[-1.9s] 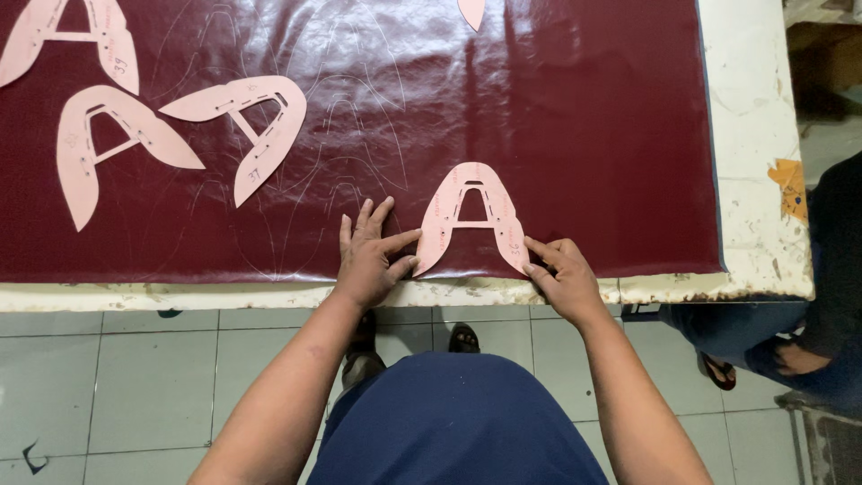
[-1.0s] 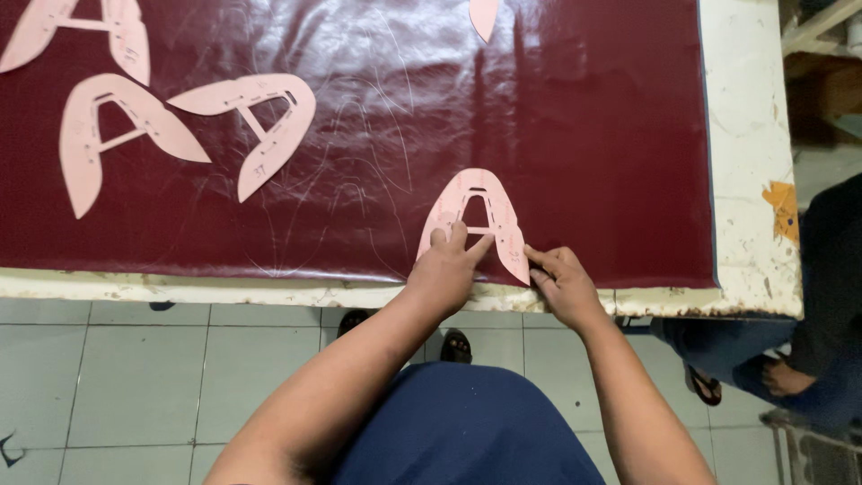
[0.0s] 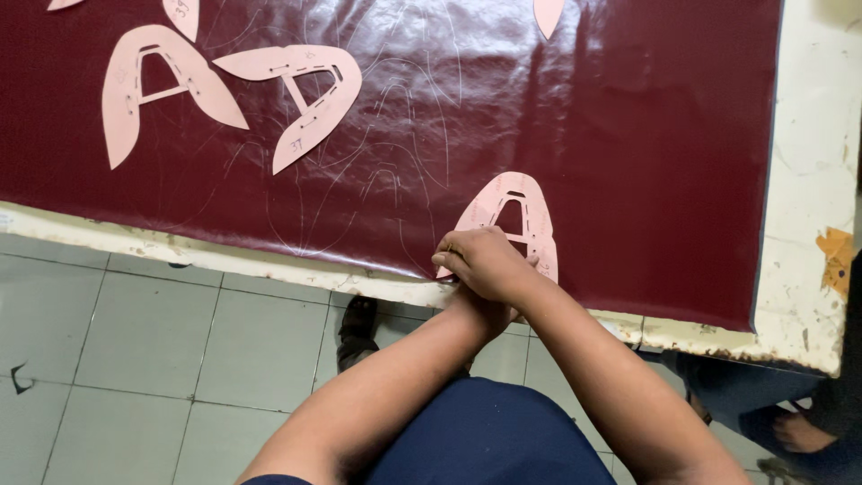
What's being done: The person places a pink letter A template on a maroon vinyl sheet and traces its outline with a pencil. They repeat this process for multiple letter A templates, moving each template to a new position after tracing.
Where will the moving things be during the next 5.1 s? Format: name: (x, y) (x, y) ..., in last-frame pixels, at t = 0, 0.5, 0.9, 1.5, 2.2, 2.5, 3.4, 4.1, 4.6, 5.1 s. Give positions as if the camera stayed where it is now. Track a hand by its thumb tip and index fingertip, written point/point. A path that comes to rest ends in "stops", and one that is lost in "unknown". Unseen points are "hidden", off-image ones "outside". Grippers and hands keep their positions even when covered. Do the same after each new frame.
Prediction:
pink A-shaped template: (508, 236) (524, 225) (526, 242) (554, 297) (568, 285) (571, 281) (554, 281) (551, 277) (546, 277) (540, 277)
thin yellow tracing pencil: (448, 251) (467, 235) (499, 225) (589, 255) (626, 323) (628, 342) (591, 320) (588, 291) (581, 288) (574, 282)
left hand: (529, 294)/(535, 252) (547, 292)/(551, 252) (551, 316)/(548, 266) (567, 359)/(578, 313) (572, 349)/(587, 305) (577, 348)/(595, 301) (555, 344)/(558, 285) (548, 334)/(556, 278) (544, 334)/(553, 280) (539, 334)/(545, 278)
right hand: (435, 253)/(439, 254) (460, 242)/(463, 245) (495, 224)/(498, 224) (579, 247)/(581, 246) (624, 322)/(623, 321) (628, 339)/(625, 340) (591, 317)/(592, 315) (580, 289)/(581, 284) (578, 286)/(573, 282) (568, 278)/(565, 273)

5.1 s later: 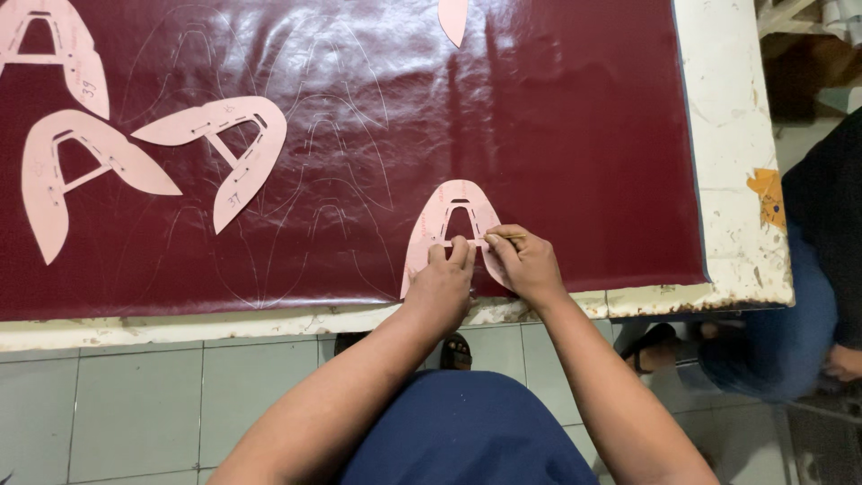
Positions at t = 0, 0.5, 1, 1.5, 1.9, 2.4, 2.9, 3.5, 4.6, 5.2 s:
pink A-shaped template: (461, 242) (440, 243) (429, 227) (430, 232) (453, 258) (435, 292) (429, 282) (407, 273) (414, 266) (418, 252)
thin yellow tracing pencil: (498, 238) (463, 220) (429, 183) (435, 216) (491, 244) (441, 294) (421, 287) (360, 325) (399, 258) (405, 214)
left hand: (474, 305)/(467, 242) (449, 296)/(447, 250) (448, 296)/(431, 264) (449, 303)/(434, 255) (414, 284)/(423, 261) (392, 316)/(400, 306) (391, 306)/(395, 296) (360, 302)/(377, 274) (383, 285)/(389, 273) (380, 275)/(393, 254)
right hand: (490, 236)/(487, 232) (453, 222)/(458, 220) (417, 182)/(422, 178) (432, 210)/(428, 208) (475, 229)/(466, 232) (430, 294)/(426, 286) (417, 290)/(416, 281) (366, 328)/(364, 319) (395, 251)/(396, 246) (395, 207)/(396, 203)

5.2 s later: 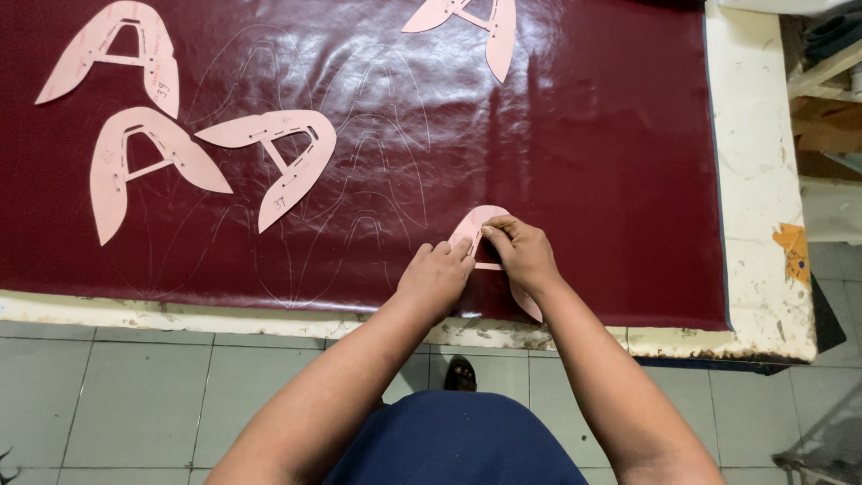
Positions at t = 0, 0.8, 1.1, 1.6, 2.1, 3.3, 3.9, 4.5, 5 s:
pink A-shaped template: (489, 265) (493, 260) (493, 262) (492, 270) (501, 271) (524, 273) (527, 271) (525, 272) (498, 270)
thin yellow tracing pencil: (489, 229) (500, 212) (506, 216) (524, 229) (534, 245) (567, 269) (581, 280) (566, 268) (494, 259)
left hand: (452, 282)/(465, 265) (458, 271)/(471, 255) (458, 274)/(471, 255) (467, 278)/(490, 273) (474, 282)/(500, 275) (496, 283)/(523, 276) (498, 277)/(512, 260) (489, 284)/(490, 272) (463, 276)/(467, 265)
right hand: (482, 222)/(481, 219) (491, 204)/(489, 204) (494, 206)/(495, 203) (515, 223)/(511, 223) (523, 241)/(522, 242) (557, 266)/(552, 265) (572, 274)/(565, 276) (556, 268)/(553, 266) (490, 256)/(487, 253)

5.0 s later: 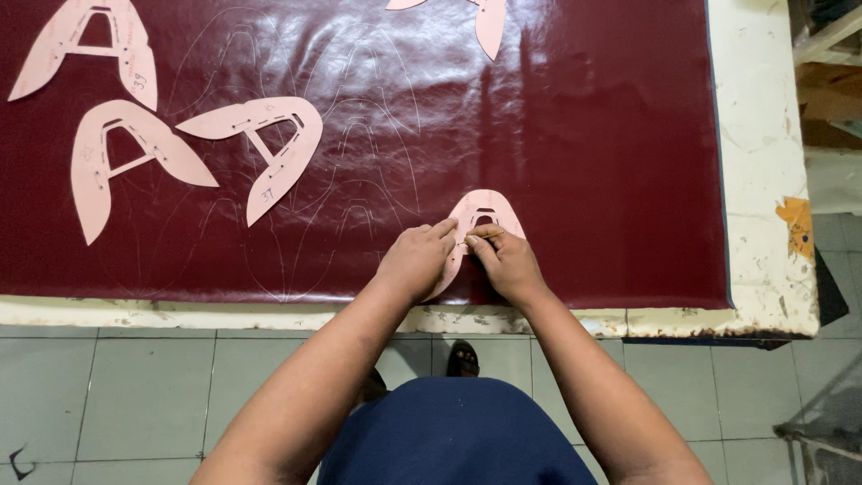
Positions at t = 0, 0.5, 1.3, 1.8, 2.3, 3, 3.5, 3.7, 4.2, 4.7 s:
pink A-shaped template: (481, 251) (471, 251) (477, 254) (541, 238) (766, 94) (602, 113) (586, 118) stops
thin yellow tracing pencil: (475, 240) (465, 240) (555, 236) (605, 235) hidden hidden (636, 148) stops
left hand: (446, 258)/(450, 247) (444, 259)/(439, 252) (443, 267)/(450, 246) (501, 253)/(510, 214) (561, 230)/(552, 190) (560, 174)/(554, 155) (536, 150)/(542, 135) (526, 151)/(537, 139) (538, 151)/(538, 132) (533, 147)/(540, 129)
right hand: (471, 237)/(468, 234) (457, 238)/(456, 236) (473, 242)/(464, 241) (590, 241)/(585, 241) (770, 120)/(768, 110) (632, 142)/(653, 135) (625, 155)/(628, 139) stops

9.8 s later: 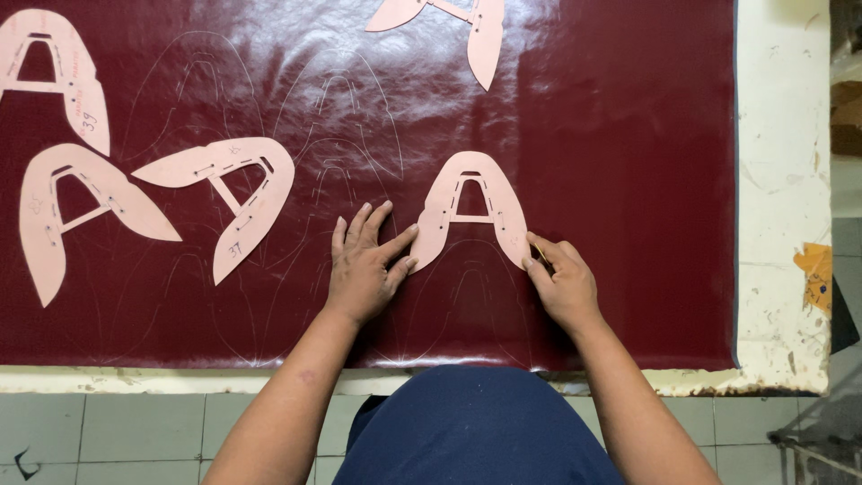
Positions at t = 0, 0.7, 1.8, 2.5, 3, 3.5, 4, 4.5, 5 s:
pink A-shaped template: (470, 218) (472, 215) (474, 215) (463, 217) (465, 218) (458, 214) (469, 209) (478, 204) (487, 206)
thin yellow tracing pencil: (540, 253) (541, 250) (540, 254) (472, 205) (391, 252) (413, 181) (472, 130) (547, 219) (570, 264)
left hand: (416, 261)/(417, 231) (417, 257)/(419, 227) (439, 251)/(440, 241) (497, 283)/(492, 224) (489, 296)/(484, 252) (492, 277)/(484, 228) (501, 273)/(505, 216) (512, 269)/(518, 215) (520, 270)/(525, 217)
right hand: (526, 261)/(529, 235) (528, 257)/(531, 231) (527, 257)/(532, 233) (468, 207)/(473, 205) (384, 255)/(391, 254) (409, 175)/(419, 180) (466, 123)/(474, 127) (553, 216)/(556, 218) (573, 265)/(575, 262)

